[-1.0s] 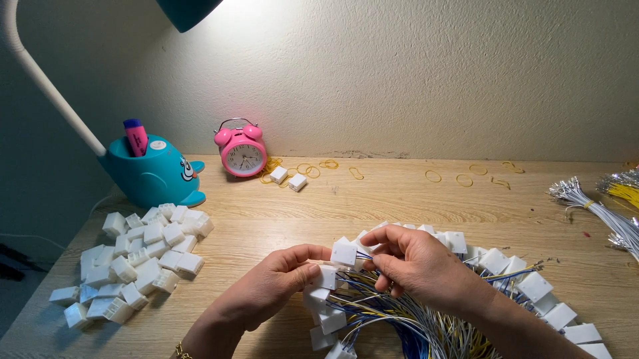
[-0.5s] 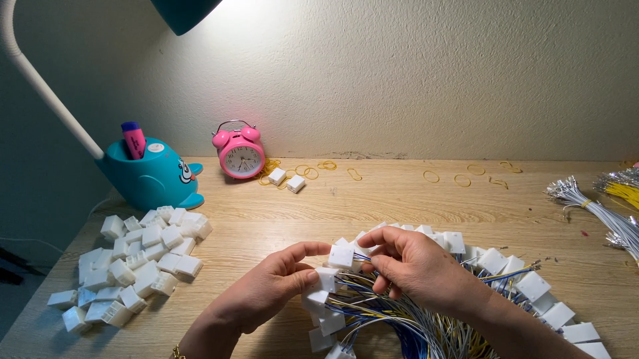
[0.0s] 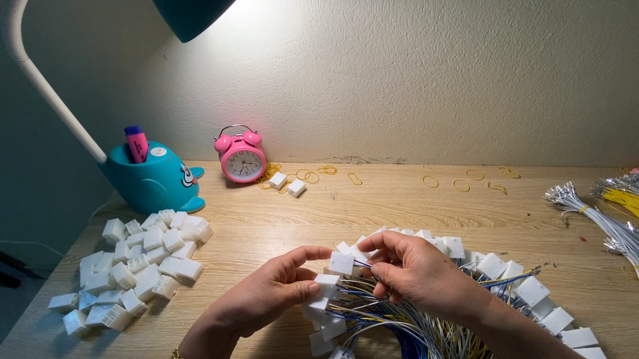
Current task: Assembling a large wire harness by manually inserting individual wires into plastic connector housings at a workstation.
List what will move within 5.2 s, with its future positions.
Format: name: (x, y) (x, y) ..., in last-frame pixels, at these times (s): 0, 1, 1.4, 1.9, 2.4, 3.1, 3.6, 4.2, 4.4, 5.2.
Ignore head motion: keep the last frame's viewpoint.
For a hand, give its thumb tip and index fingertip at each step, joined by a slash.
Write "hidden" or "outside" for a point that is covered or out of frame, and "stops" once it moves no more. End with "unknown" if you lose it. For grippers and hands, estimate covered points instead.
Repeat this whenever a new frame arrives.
single white connector with attached wires: (343, 263) (354, 197) (461, 262) stops
large fanned wire harness bundle with white connectors: (421, 331) (421, 331) (421, 331) outside outside outside (341, 346) outside (348, 353) (347, 354)
left hand: (321, 287)/(334, 258) (307, 275)/(314, 258) outside outside outside outside outside outside outside outside/(325, 348)
right hand: (366, 268)/(357, 255) (364, 183)/(359, 177) (493, 241)/(479, 221) outside/(595, 348) outside/(614, 356) (516, 325)/(499, 318) (462, 252)/(457, 247) (477, 280)/(462, 275) stops

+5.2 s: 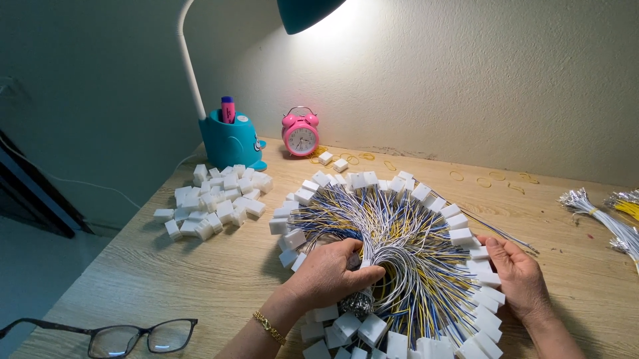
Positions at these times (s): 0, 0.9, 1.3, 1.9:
left hand: (383, 268)/(364, 260) (366, 242)/(356, 265) (379, 259)/(364, 247) (374, 247)/(349, 274)
right hand: (488, 241)/(477, 242) (520, 235)/(479, 235) (514, 235)/(478, 236) (505, 236)/(477, 237)

